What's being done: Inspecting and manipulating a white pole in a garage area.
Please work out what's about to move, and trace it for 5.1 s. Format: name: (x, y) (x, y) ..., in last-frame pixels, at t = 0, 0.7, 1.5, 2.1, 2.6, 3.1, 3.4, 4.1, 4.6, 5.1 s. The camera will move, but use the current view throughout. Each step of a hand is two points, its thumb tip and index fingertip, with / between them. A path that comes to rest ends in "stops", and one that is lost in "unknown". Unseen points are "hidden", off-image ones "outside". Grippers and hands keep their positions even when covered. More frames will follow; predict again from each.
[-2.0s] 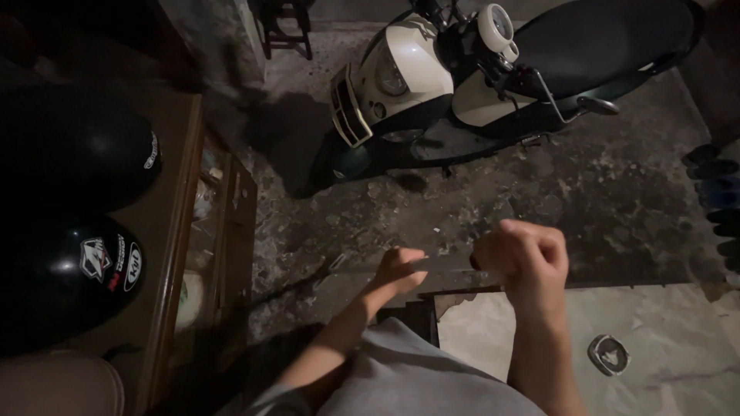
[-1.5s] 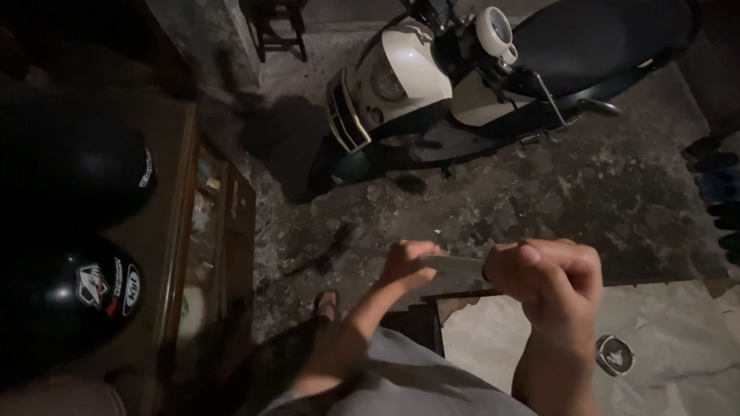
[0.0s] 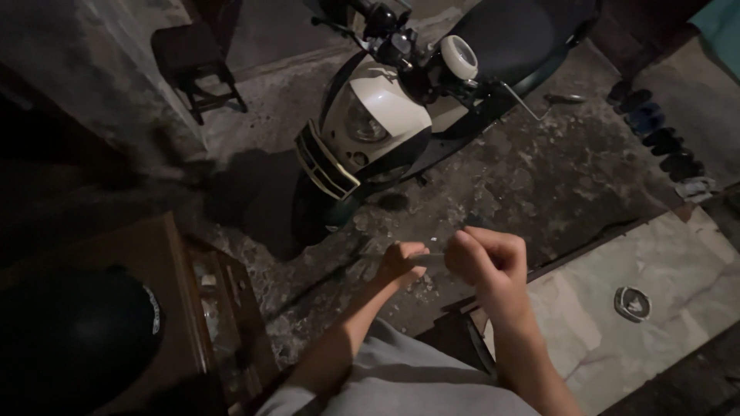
broom with a white pole handle: (421, 260) (395, 259) (392, 254) (370, 259) (392, 257) (397, 271) (411, 258) (406, 257) (416, 254) (417, 246)
left hand: (425, 253)/(415, 258) (397, 267)/(397, 256) (399, 250)/(391, 254) (379, 252)/(372, 259) (411, 255)/(408, 254) (402, 272)/(395, 275) (405, 267)/(398, 271) (407, 256)/(404, 256) (418, 247)/(411, 253) (424, 234)/(421, 237)
right hand: (467, 233)/(477, 271) (439, 216)/(447, 251) (439, 219)/(446, 255) (424, 218)/(424, 241) (399, 241)/(406, 270) (475, 236)/(477, 266) (426, 254)/(431, 282) (460, 216)/(462, 238) (470, 201)/(477, 234) (436, 211)/(429, 227)

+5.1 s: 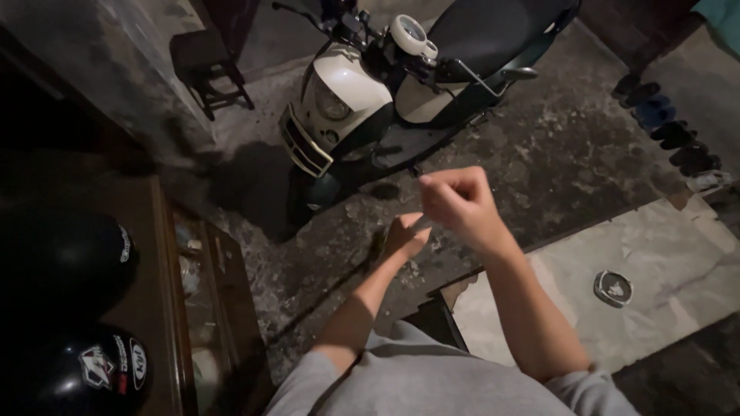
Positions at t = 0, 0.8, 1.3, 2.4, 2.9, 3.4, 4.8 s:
broom with a white pole handle: (421, 224) (414, 265) (398, 266) (388, 273) (393, 274) (390, 270) (382, 247)
left hand: (430, 218)/(428, 221) (418, 265)/(417, 260) (408, 260)/(402, 262) (402, 268)/(399, 270) (409, 272)/(404, 275) (398, 264)/(391, 270) (392, 248)/(387, 255)
right hand: (434, 180)/(428, 195) (437, 243)/(441, 264) (419, 240)/(418, 260) (440, 249)/(465, 286) (402, 261)/(412, 287) (413, 235)/(430, 267) (402, 197)/(416, 213)

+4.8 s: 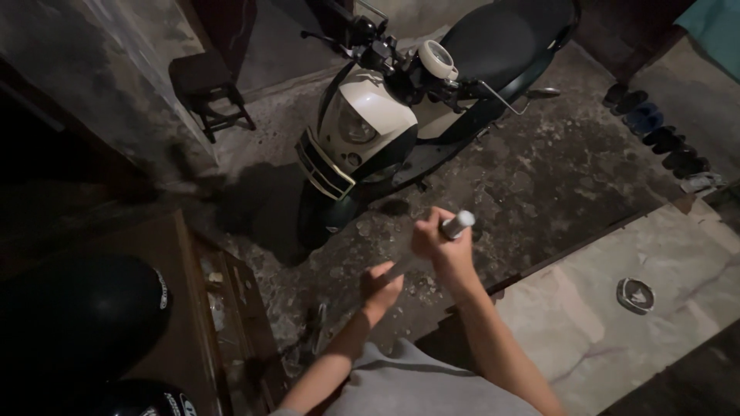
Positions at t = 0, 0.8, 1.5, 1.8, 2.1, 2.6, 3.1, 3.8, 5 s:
broom with a white pole handle: (394, 272) (396, 274) (417, 273) (408, 276) (421, 277) (423, 274) (415, 282) (411, 282) (382, 285)
left hand: (401, 268)/(396, 275) (401, 271)/(394, 278) (417, 275)/(410, 275) (413, 272)/(409, 277) (439, 272)/(436, 267) (429, 266)/(427, 264) (415, 277)/(410, 280) (413, 276)/(411, 278) (404, 268)/(394, 269)
right hand: (419, 225)/(434, 241) (433, 225)/(449, 248) (463, 231)/(476, 257) (446, 233)/(461, 256) (434, 259)/(456, 278) (436, 251)/(458, 270) (446, 251)/(464, 274) (447, 248)/(465, 268) (390, 263)/(404, 280)

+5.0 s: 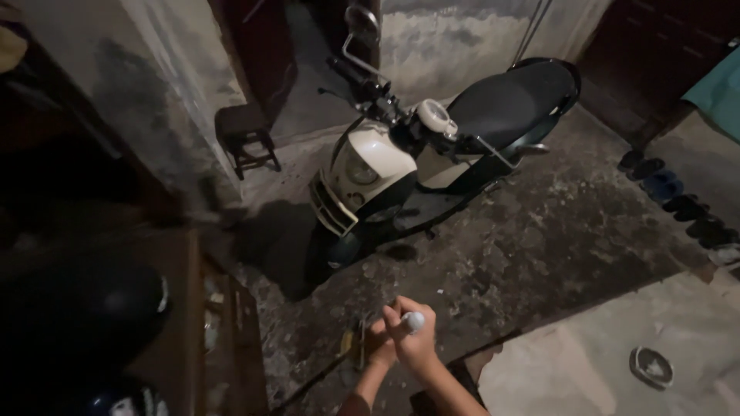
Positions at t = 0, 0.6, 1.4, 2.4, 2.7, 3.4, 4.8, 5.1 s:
broom with a white pole handle: (383, 333) (378, 336) (401, 342) outside outside outside (425, 391) (424, 402)
left hand: (406, 319)/(397, 320) (397, 325)/(393, 332) (416, 340)/(408, 345) (515, 393)/(504, 399) outside outside (438, 373)/(429, 381) (444, 386)/(427, 398)
right hand: (387, 306)/(400, 325) (375, 353)/(388, 363) (419, 361)/(429, 367) outside outside outside outside outside

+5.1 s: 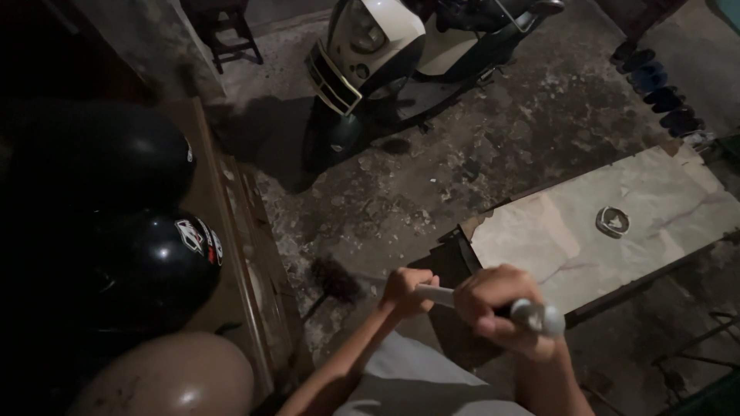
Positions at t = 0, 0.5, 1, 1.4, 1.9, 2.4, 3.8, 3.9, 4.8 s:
broom with a white pole handle: (423, 291) (412, 273) (426, 270) (467, 224) (519, 193) (484, 154) (402, 84) (407, 83) (374, 59)
left hand: (438, 278)/(420, 288) (427, 262)/(415, 268) (431, 266)/(415, 273) (473, 231)/(464, 234) (513, 205)/(506, 209) (486, 171)/(477, 172) (410, 108)/(398, 114) (417, 108)/(405, 113) (407, 80)/(399, 83)
right hand: (481, 330)/(501, 335) (411, 324)/(440, 325) (491, 252)/(502, 273) (489, 234)/(511, 242) (615, 164)/(618, 182) (500, 156)/(521, 162) (441, 22)/(453, 49) (434, 20)/(447, 44) outside/(422, 15)

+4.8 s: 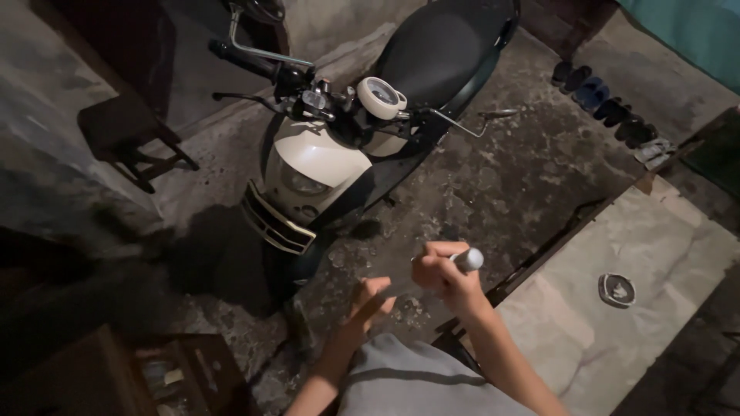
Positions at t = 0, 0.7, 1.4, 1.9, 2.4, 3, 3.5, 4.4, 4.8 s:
broom with a white pole handle: (387, 294) (462, 252) (538, 235) (564, 259) (588, 247) (538, 237) (522, 237) (516, 203) (491, 177)
left hand: (420, 276)/(411, 279) (462, 252)/(457, 254) (529, 237)/(520, 240) (551, 264)/(545, 267) (577, 249)/(560, 256) (529, 233)/(521, 244) (510, 249)/(507, 250) (515, 235)/(510, 230) (498, 192)/(487, 197)
right hand: (433, 258)/(450, 278) (527, 233)/(544, 257) (608, 221)/(624, 240) (641, 250)/(658, 258) (695, 291)/(701, 283) (577, 273)/(601, 265) (641, 218)/(642, 239) (584, 189)/(590, 204) (505, 171)/(519, 183)

